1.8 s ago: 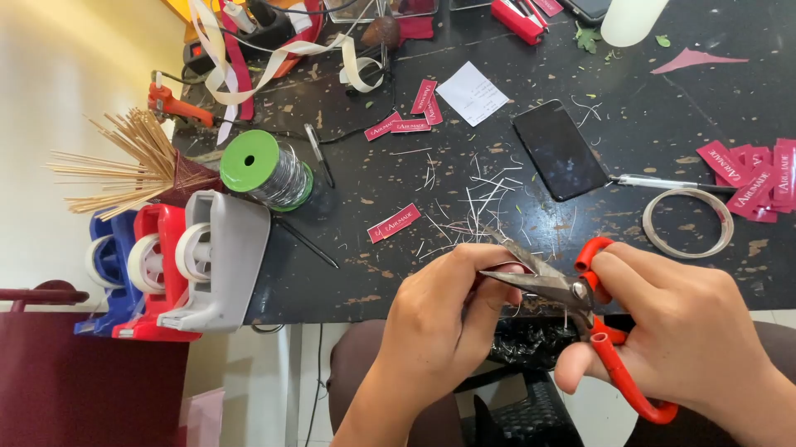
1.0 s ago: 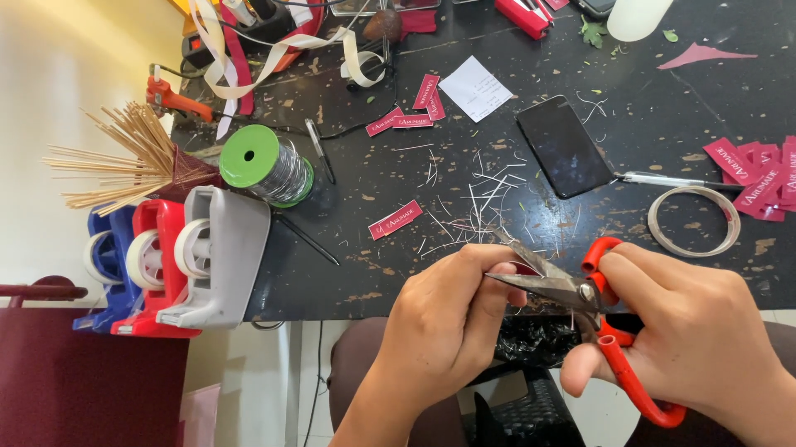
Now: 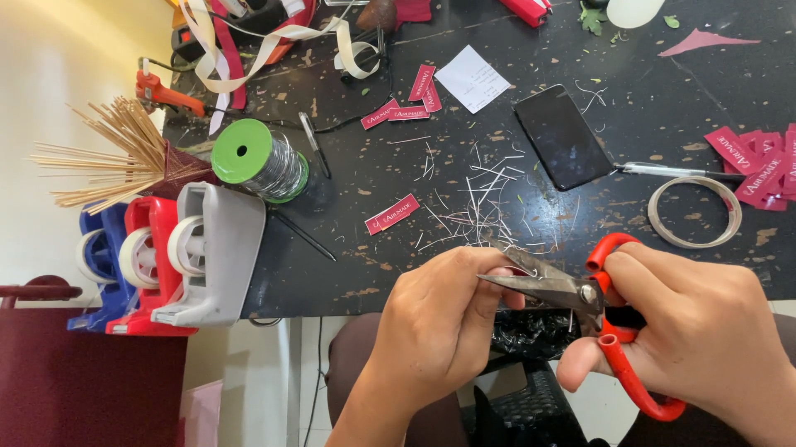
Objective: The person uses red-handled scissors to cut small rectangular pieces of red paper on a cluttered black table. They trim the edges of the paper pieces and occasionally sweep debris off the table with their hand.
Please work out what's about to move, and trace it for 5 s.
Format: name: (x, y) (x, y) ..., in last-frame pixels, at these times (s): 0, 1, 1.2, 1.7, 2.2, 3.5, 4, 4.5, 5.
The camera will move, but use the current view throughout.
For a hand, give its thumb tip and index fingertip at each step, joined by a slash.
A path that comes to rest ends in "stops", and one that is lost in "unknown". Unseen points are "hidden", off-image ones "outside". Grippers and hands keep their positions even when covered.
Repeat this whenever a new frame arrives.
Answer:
red-handled scissors: (586, 294) (580, 292) (577, 283) (592, 216) (586, 198) (576, 284) (575, 285) (576, 286) (578, 277)
red paper label with white lettering: (517, 271) (503, 281) (499, 268) (498, 238) (487, 254) (487, 276) (497, 274) (497, 280) (499, 266)
left hand: (490, 276)/(510, 278) (483, 270)/(493, 291) (477, 260)/(490, 282) (491, 228)/(503, 196) (525, 248)/(486, 206) (494, 277)/(509, 266) (483, 278)/(505, 268) (483, 277)/(500, 293) (485, 261)/(513, 278)
right hand: (543, 371)/(634, 304) (543, 355)/(655, 318) (561, 313)/(654, 311) (539, 257)/(568, 281) (514, 261)/(535, 265) (539, 363)/(626, 294) (539, 363)/(632, 300) (543, 346)/(635, 299) (551, 334)/(650, 301)

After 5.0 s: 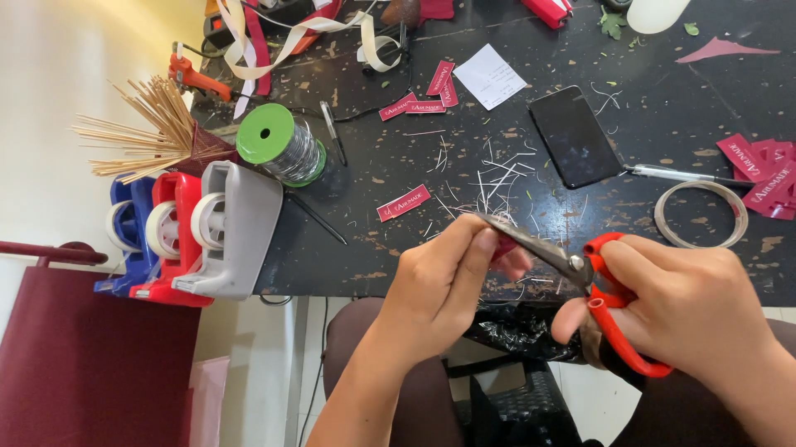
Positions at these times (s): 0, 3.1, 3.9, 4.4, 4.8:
red-handled scissors: (577, 267) (546, 295) (537, 294) stops
red paper label with white lettering: (500, 245) (452, 225) (452, 237) (456, 240) (457, 243)
left hand: (486, 238)/(512, 258) (477, 304)/(466, 296) (482, 277)/(449, 250) (486, 282)/(459, 260) (485, 284)/(458, 260)
right hand: (547, 319)/(644, 292) (506, 340)/(517, 307) (498, 362)/(549, 295) (493, 367)/(557, 297) (495, 365)/(563, 305)

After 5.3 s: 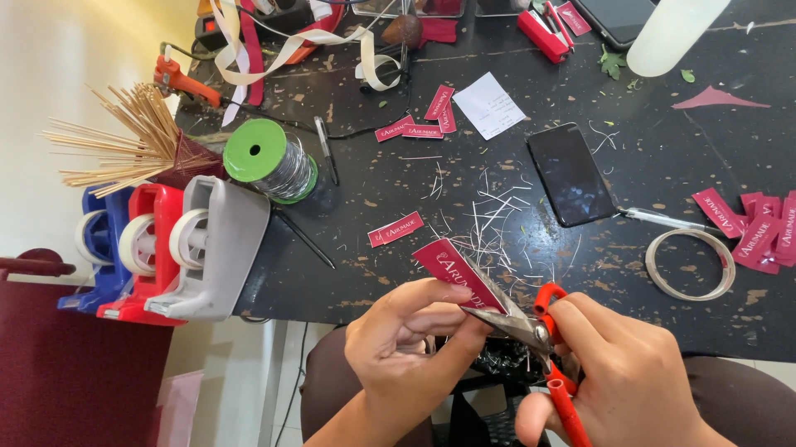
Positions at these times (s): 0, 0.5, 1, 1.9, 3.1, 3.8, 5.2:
red-handled scissors: (539, 334) (539, 335) (538, 335) (547, 345) (539, 331) (540, 327) (542, 297)
red paper label with white lettering: (458, 274) (456, 274) (451, 274) (456, 270) (460, 274) (478, 282) (479, 256)
left hand: (487, 318)/(460, 291) (485, 318)/(458, 291) (490, 319)/(459, 293) (465, 283)/(442, 264) (466, 289)/(445, 256) (481, 295)/(466, 260) (488, 269)/(484, 246)
right hand: (489, 405)/(560, 344) (489, 405)/(565, 351) (494, 400)/(587, 369) (550, 388)/(565, 368) (522, 364)/(580, 364) (512, 357)/(565, 365) (545, 323)/(537, 340)

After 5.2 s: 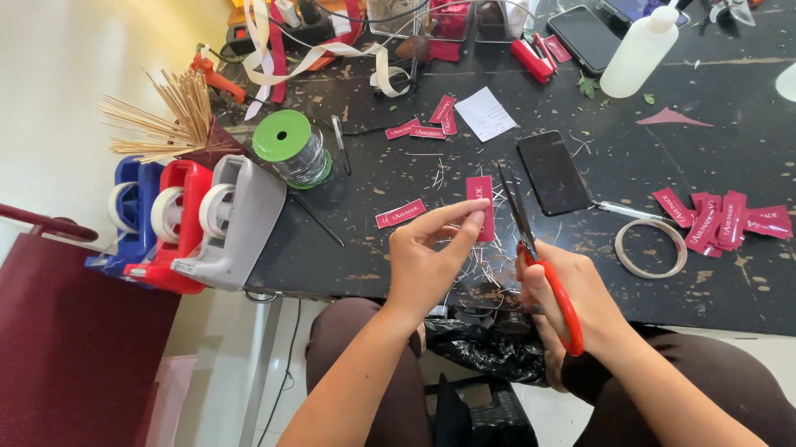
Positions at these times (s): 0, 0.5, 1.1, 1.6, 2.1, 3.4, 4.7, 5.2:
red-handled scissors: (529, 248) (518, 263) (519, 265) (518, 266) (518, 267) (514, 262) (487, 247) (492, 251)
red paper label with white lettering: (480, 207) (488, 214) (481, 209) (480, 208) (480, 209) (481, 211) (740, 212) (726, 218)
left hand: (487, 217)/(485, 200) (492, 228)/(479, 192) (486, 223)/(473, 185) (485, 223)/(472, 185) (485, 224)/(472, 185) (486, 226)/(476, 187) (735, 203)/(754, 200) (482, 164)/(488, 156)
right hand: (531, 263)/(524, 290) (516, 276)/(520, 308) (517, 285)/(536, 318) (513, 285)/(539, 319) (510, 285)/(545, 318) (510, 282)/(534, 310) (488, 272)/(508, 278) (473, 274)/(518, 290)

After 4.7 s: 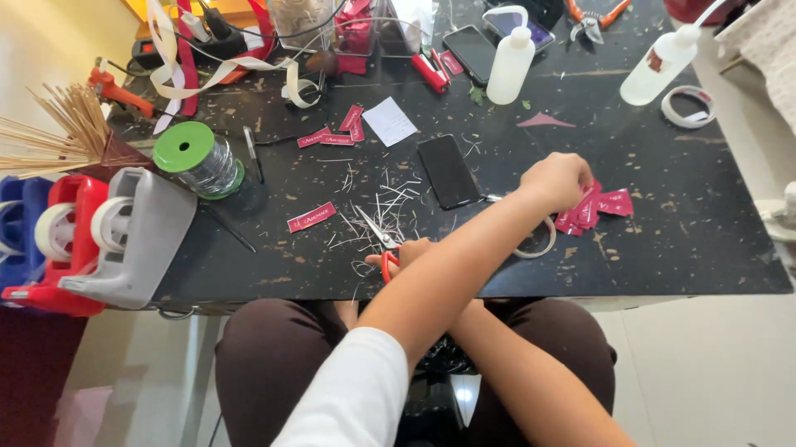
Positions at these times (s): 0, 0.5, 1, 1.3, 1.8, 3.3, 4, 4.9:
red-handled scissors: (388, 245) (380, 246) (391, 243) (419, 243) (447, 242) (446, 259) stops
red paper label with white lettering: (313, 216) (313, 216) (321, 206) (309, 186) (366, 189) (401, 232) (395, 234) (388, 238)
left hand: (579, 191)/(592, 189) (359, 166)/(362, 159) (322, 212)/(316, 206) (305, 189)/(312, 183) (364, 191)/(379, 207) (386, 237)/(394, 229) (374, 237)/(390, 238) (375, 227)/(376, 246)
right hand: (389, 267)/(409, 272) (361, 267)/(407, 279) (372, 262)/(421, 271) (408, 262)/(448, 270) (436, 267)/(446, 272) (416, 293)/(479, 273) (415, 298)/(482, 278) (430, 284)/(490, 277)

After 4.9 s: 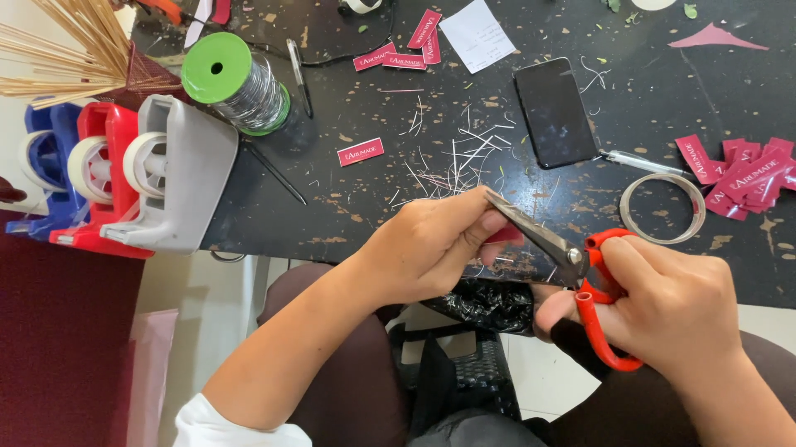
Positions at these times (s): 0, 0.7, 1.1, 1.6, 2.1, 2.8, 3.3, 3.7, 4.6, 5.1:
red-handled scissors: (575, 260) (592, 164) (533, 212) (568, 239) (564, 251) (564, 258) (565, 256) (564, 257) (565, 259) (565, 263)
red paper label with white lettering: (504, 232) (487, 172) (504, 232) (470, 195) (486, 207) (480, 213) (480, 215) (481, 213) (482, 218) (481, 223)
left hand: (492, 220)/(486, 243) (477, 159)/(471, 137) (482, 241)/(479, 245) (478, 194)/(491, 200) (479, 214)/(497, 209) (480, 221)/(492, 220) (480, 221)/(493, 219) (479, 219)/(495, 214) (469, 222)/(489, 227) (465, 220)/(473, 242)
right hand: (544, 288)/(643, 294) (513, 188)/(540, 219) (513, 238)/(521, 236) (543, 280)/(587, 258) (524, 288)/(615, 282) (558, 284)/(612, 284) (556, 280)/(611, 284) (529, 303)/(616, 286) (545, 287)/(612, 287) (534, 296)/(621, 295)

